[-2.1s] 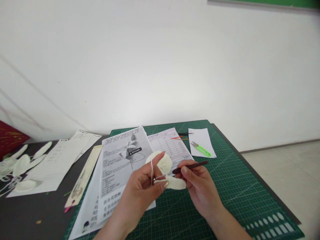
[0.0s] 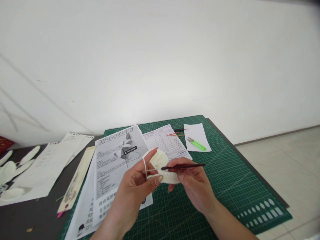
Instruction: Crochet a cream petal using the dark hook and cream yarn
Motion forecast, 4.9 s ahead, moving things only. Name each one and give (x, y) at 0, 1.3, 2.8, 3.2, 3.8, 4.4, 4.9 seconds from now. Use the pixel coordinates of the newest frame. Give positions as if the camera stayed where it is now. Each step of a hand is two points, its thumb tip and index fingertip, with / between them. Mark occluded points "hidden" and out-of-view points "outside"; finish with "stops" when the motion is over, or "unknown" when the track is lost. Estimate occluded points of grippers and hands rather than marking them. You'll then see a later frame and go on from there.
dark crochet hook: (180, 167) (181, 170) (181, 171) (182, 174) stops
right hand: (177, 176)/(172, 167) (174, 178)/(170, 169) (171, 181)/(169, 170) stops

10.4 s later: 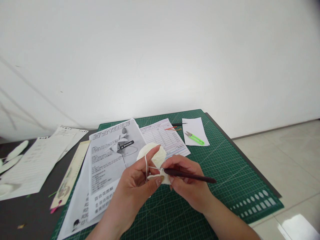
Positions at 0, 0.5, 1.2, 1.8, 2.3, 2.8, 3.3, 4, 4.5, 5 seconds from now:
dark crochet hook: (186, 175) (187, 175) (187, 175) (188, 174) (179, 158) (180, 157) (176, 181) (183, 159) (188, 160) (192, 161)
cream crocheted petal: (165, 178) (165, 178) (165, 178) (165, 177) (170, 175) (167, 174) (161, 171) (169, 186) stops
left hand: (165, 175)/(158, 149) (165, 175)/(159, 149) (165, 175)/(159, 147) (166, 174)/(159, 147) (164, 173)/(158, 146) (163, 172)/(156, 145) (159, 168)/(155, 147) (166, 183)/(165, 158) (167, 183)/(168, 163) (166, 182)/(164, 157)
right hand: (169, 179)/(164, 171) (167, 178)/(163, 171) (167, 178)/(164, 172) (167, 176)/(166, 171) (178, 156)/(176, 157) (179, 156)/(178, 155) (174, 181)/(168, 179) (187, 151)/(183, 159) (193, 152)/(188, 161) (194, 157)/(188, 163)

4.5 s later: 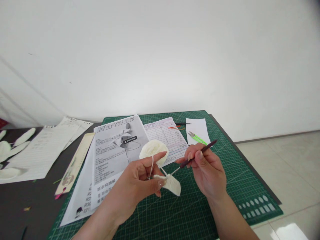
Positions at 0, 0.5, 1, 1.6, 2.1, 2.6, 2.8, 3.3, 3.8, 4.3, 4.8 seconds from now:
dark crochet hook: (193, 158) (196, 160) (181, 194) (179, 189) (185, 193) (204, 164) (189, 156) (189, 165) (191, 173) (195, 165) (197, 167)
cream crocheted petal: (171, 184) (171, 184) (164, 167) (166, 166) (162, 163) (166, 168) (168, 170) (165, 164) (165, 177) (165, 182) (164, 198)
left hand: (170, 179)/(171, 160) (169, 178)/(168, 154) (161, 167)/(159, 151) (161, 164)/(150, 139) (157, 162)/(154, 150) unknown
right hand: (198, 151)/(192, 159) (199, 156)/(192, 161) (173, 198)/(166, 192) (175, 194)/(167, 194) (179, 197)/(173, 194) (201, 162)/(198, 165) (190, 151)/(188, 158) (183, 166)/(179, 164) (184, 175)/(185, 173) (197, 166)/(196, 164) (201, 169)/(200, 168)

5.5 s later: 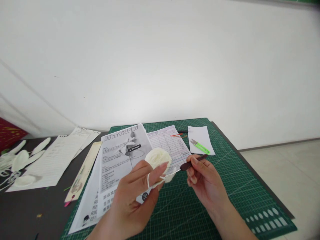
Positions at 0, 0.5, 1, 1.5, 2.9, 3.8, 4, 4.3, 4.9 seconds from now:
dark crochet hook: (189, 165) (188, 166) (190, 166) (193, 166) (205, 174) (196, 169) (196, 171) (197, 172) (193, 171)
cream crocheted petal: (169, 177) (162, 175) (162, 175) (163, 172) (160, 171) (171, 199) (171, 202) (173, 191) (170, 185)
left hand: (157, 186)/(170, 165) (152, 182)/(162, 167) (149, 182)/(158, 167) (151, 182)/(155, 163) (155, 179)/(157, 159) (161, 191)/(167, 162) (161, 192)/(168, 164) (167, 188)/(169, 164) (168, 183)/(169, 173)
right hand: (192, 158)/(188, 160) (191, 158)/(187, 164) (192, 158)/(188, 164) (195, 159)/(192, 167) (203, 171)/(200, 174) (201, 167)/(197, 167) (202, 169)/(198, 169) (201, 171)/(198, 170) (197, 168)/(194, 170)

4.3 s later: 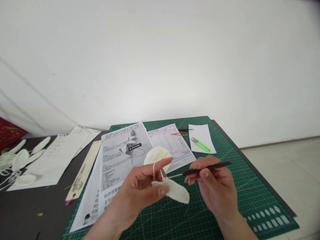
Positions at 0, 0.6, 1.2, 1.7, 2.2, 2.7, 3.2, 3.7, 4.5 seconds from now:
dark crochet hook: (199, 171) (194, 170) (190, 168) (190, 169) (191, 171) (194, 176) (187, 165) (180, 163) (178, 157)
cream crocheted petal: (174, 190) (171, 184) (169, 187) (163, 201) (158, 211) (154, 214) (168, 181) (168, 173) (167, 172)
left hand: (168, 187)/(170, 163) (169, 183)/(170, 172) (167, 178)/(163, 148) (163, 185)/(162, 149) (160, 194)/(167, 153) (157, 199)/(168, 156) (171, 176)/(160, 148) (167, 169)/(157, 146) (160, 168)/(155, 141)
right hand: (203, 170)/(200, 169) (199, 167)/(196, 169) (193, 164)/(191, 167) (195, 167)/(193, 168) (195, 169)/(193, 170) (202, 176)/(200, 175) (189, 162)/(185, 162) (172, 166)/(170, 162) (171, 160)/(169, 160)

